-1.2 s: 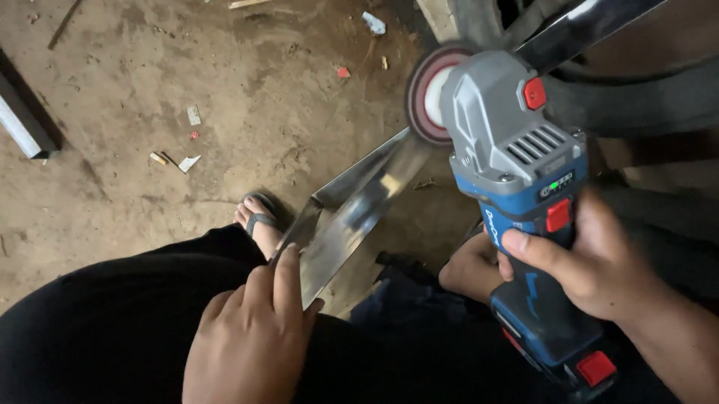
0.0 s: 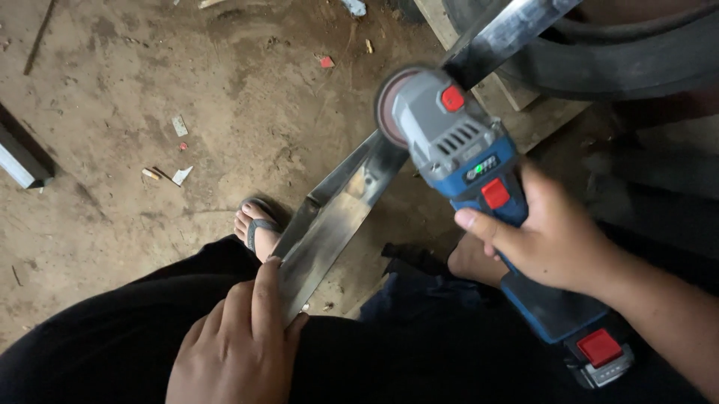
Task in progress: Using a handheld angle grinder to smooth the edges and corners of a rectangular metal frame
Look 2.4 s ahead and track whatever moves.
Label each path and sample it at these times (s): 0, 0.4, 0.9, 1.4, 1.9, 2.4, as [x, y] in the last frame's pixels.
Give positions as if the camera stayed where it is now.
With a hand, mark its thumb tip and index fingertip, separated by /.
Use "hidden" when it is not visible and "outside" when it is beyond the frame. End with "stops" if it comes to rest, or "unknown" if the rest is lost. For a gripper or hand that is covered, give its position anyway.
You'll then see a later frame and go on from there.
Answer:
blue and gray cordless angle grinder: [490, 193] [493, 185] [490, 185] [490, 188] [483, 197] [476, 206]
right hand: [463, 217]/[479, 201] [462, 208]/[477, 194] [459, 210]/[477, 188] [458, 215]/[476, 195] [453, 224]/[468, 204] [451, 237]/[467, 213]

